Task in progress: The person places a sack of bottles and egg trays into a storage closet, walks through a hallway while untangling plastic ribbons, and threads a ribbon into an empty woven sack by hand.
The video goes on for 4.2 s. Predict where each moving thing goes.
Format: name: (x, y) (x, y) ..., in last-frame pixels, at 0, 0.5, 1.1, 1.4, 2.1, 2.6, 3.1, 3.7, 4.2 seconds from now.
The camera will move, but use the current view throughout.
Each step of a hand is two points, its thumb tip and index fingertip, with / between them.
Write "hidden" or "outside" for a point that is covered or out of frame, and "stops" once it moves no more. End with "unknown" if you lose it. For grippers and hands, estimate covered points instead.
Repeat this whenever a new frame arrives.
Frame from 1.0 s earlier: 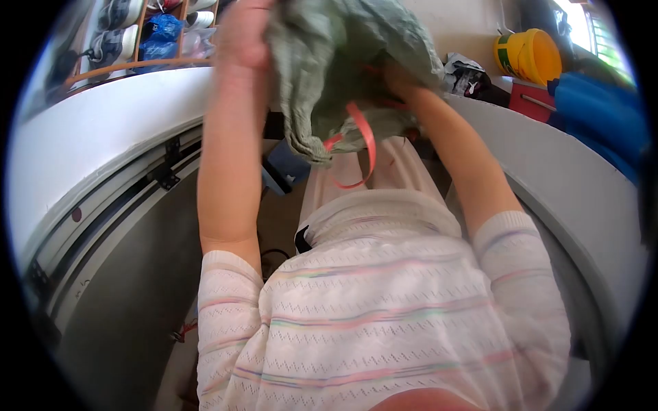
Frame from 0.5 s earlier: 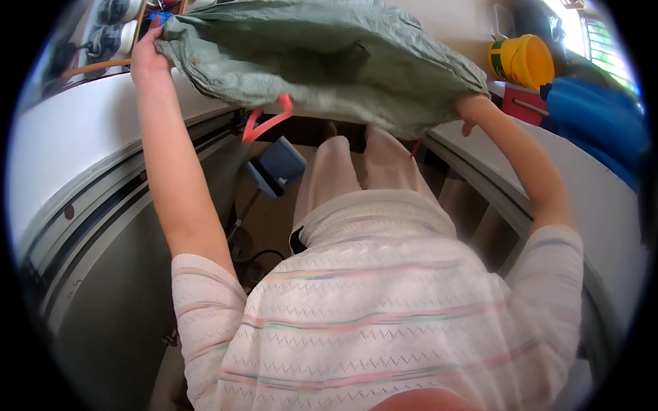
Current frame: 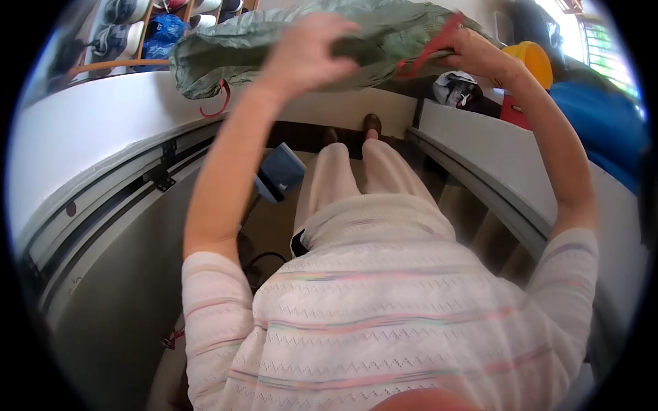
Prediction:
green woven sack: (329, 46) (318, 42) (314, 46) (310, 52) (312, 61) (309, 59) (315, 64) stops
red plastic ribbon: (432, 47) (421, 37) (426, 36) (428, 46) (429, 130) (426, 138) (431, 143) (445, 124) (426, 137)
left hand: (352, 67)/(353, 29) (372, 64)/(376, 51) (372, 69)/(376, 62) (379, 77)/(379, 67) (381, 73)/(382, 64) (380, 69)/(385, 60) (403, 84)/(406, 76) (386, 90)/(394, 74) (386, 96)/(393, 81)
right hand: (440, 62)/(427, 47) (426, 59)/(414, 37) (434, 20)/(417, 30) (429, 36)/(416, 46) (384, 81)/(381, 96) (390, 88)/(382, 100) (400, 85)/(388, 89) (419, 76)/(402, 86) (402, 87)/(397, 93)

